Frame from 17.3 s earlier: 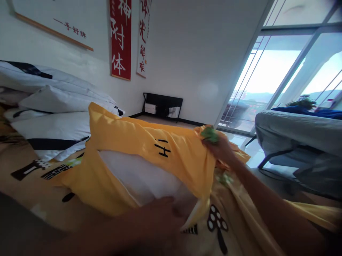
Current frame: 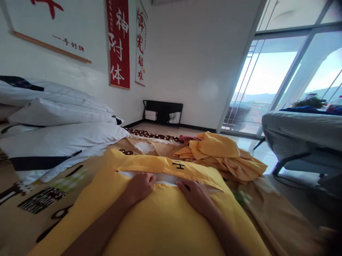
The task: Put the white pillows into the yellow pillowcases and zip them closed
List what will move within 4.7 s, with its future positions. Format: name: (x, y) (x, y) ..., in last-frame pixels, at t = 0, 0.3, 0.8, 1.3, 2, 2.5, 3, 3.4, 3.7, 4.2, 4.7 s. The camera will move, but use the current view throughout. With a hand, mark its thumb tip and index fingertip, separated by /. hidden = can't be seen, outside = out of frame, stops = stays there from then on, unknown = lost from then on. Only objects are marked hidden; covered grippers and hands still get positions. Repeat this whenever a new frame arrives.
yellow pillowcase: (160, 203) (162, 206) (164, 205) (165, 207) outside outside (166, 236) (167, 245) (165, 218) (167, 220) (172, 201)
white pillow: (166, 178) (169, 179) (170, 173) (172, 173) (176, 223) (175, 203) (171, 167) (170, 205) (171, 187) (172, 189) (176, 184)
left hand: (155, 175)/(153, 183) (150, 176)/(147, 163) (150, 165)/(150, 163) (150, 161)/(149, 161) (135, 210)/(137, 203) (132, 185)/(133, 178) (127, 144)/(127, 146) (157, 193)/(148, 200) (157, 177)/(148, 185) (155, 175)/(149, 187) (163, 169)/(152, 181)
right hand: (179, 182)/(179, 190) (187, 181)/(191, 171) (194, 173)/(190, 170) (204, 179)/(197, 177) (227, 220)/(210, 207) (231, 200)/(218, 199) (223, 156)/(214, 159) (187, 195)/(193, 206) (184, 187)/(189, 198) (188, 182)/(190, 196) (194, 168)/(198, 181)

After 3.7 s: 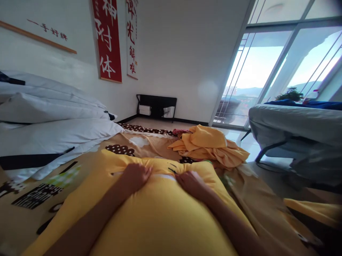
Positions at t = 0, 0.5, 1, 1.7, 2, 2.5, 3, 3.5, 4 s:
yellow pillowcase: (159, 203) (160, 205) (165, 188) (162, 190) (159, 195) (170, 192) (176, 195) (179, 193) (183, 192)
white pillow: (164, 176) (165, 178) (168, 173) (169, 180) (165, 181) (196, 197) (205, 197) (209, 196) (155, 194)
left hand: (151, 168)/(143, 176) (149, 167)/(144, 178) (156, 160)/(146, 172) (154, 170)/(149, 180) (154, 170)/(149, 181) (143, 182)/(143, 197) (102, 187)/(103, 168) (113, 177)/(119, 173) (118, 186)/(124, 183)
right hand: (176, 175)/(181, 185) (179, 171)/(182, 183) (184, 158)/(188, 170) (187, 168)/(184, 173) (172, 168)/(175, 170) (149, 185)/(148, 196) (162, 170)/(166, 189) (166, 172)/(170, 192) (166, 169)/(170, 180)

